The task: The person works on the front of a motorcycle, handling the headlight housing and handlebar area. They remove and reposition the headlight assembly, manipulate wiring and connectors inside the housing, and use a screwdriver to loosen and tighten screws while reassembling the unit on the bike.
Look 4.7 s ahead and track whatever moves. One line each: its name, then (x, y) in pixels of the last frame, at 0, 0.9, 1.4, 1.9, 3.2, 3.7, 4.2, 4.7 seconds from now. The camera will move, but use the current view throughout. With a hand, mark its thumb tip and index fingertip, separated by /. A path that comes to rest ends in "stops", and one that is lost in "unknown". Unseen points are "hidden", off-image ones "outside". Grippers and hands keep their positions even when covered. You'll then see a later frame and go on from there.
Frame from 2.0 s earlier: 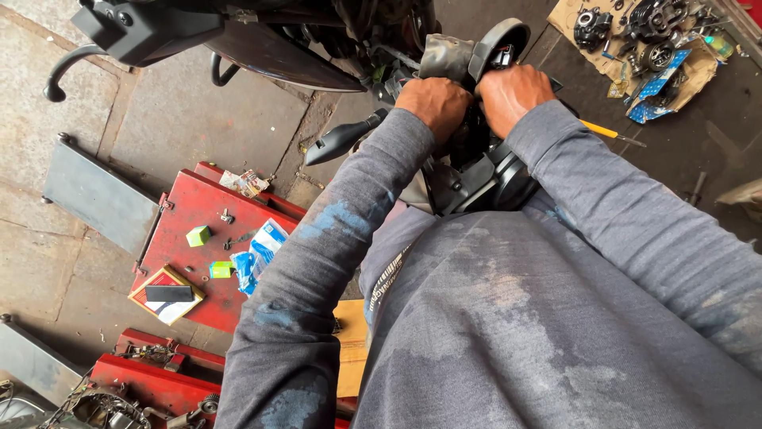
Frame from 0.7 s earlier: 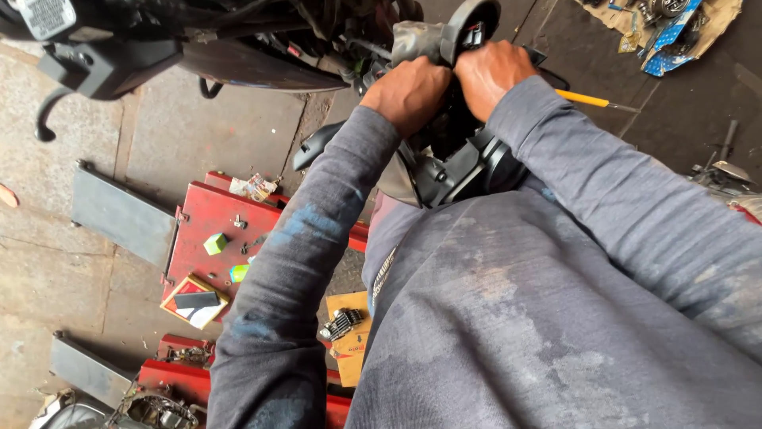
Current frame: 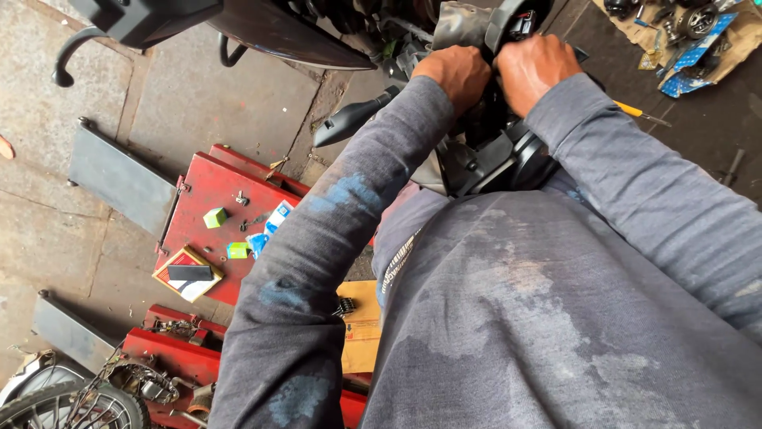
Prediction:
left hand: (475, 80)/(465, 85) (473, 76)/(465, 83) (474, 58)/(490, 45) (473, 74)/(493, 78) (477, 76)/(476, 79) (472, 79)/(467, 83) stops

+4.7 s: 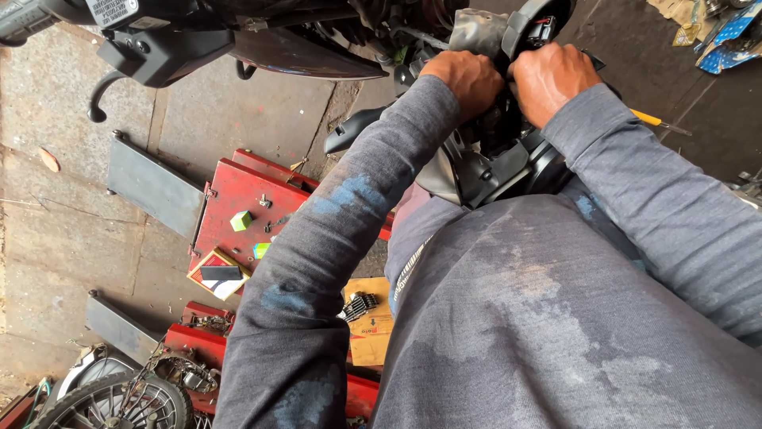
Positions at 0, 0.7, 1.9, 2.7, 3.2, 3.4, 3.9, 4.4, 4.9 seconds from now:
left hand: (481, 89)/(476, 89) (504, 94)/(488, 88) (490, 80)/(482, 86) (488, 92)/(476, 93) (482, 80)/(475, 86) (501, 81)/(499, 77) (498, 91)/(498, 81) (489, 74)/(483, 84) (493, 80)/(489, 84)

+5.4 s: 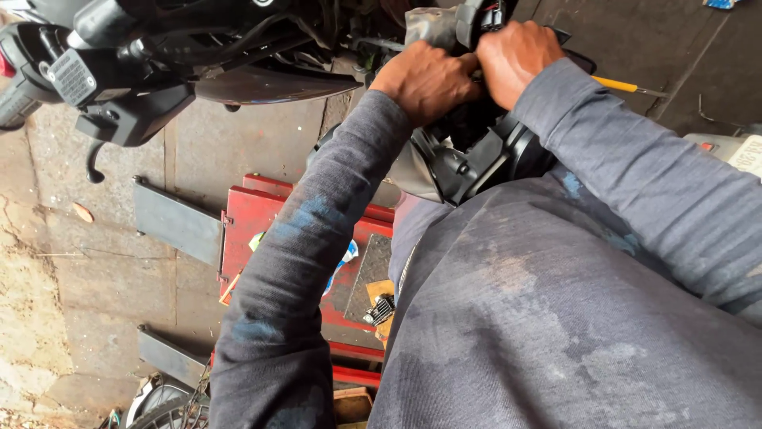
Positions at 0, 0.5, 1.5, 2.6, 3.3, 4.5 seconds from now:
left hand: (464, 84)/(465, 94) (461, 84)/(461, 88) (461, 81)/(455, 87) (460, 72)/(466, 69) (459, 82)/(457, 69) (448, 86)/(438, 95)
right hand: (498, 62)/(501, 60) (494, 62)/(495, 61) (485, 60)/(486, 61) (481, 52)/(483, 53) (480, 55)/(483, 57) (472, 78)/(474, 68)

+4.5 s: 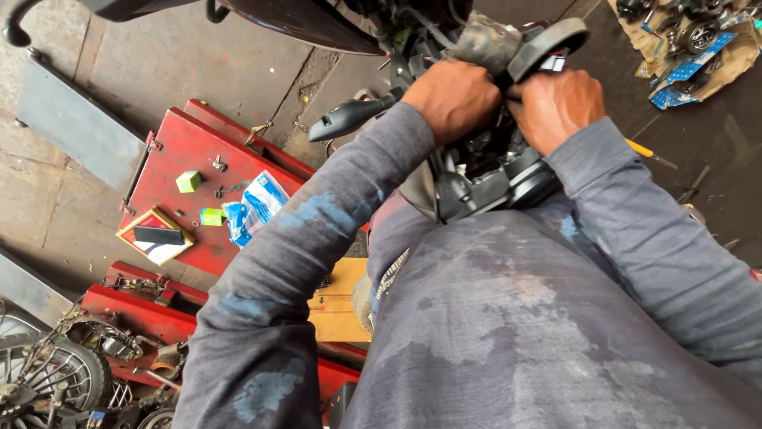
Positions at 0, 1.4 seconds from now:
left hand: (484, 102)/(470, 107) (495, 100)/(503, 89)
right hand: (508, 102)/(511, 93) (530, 86)/(533, 84)

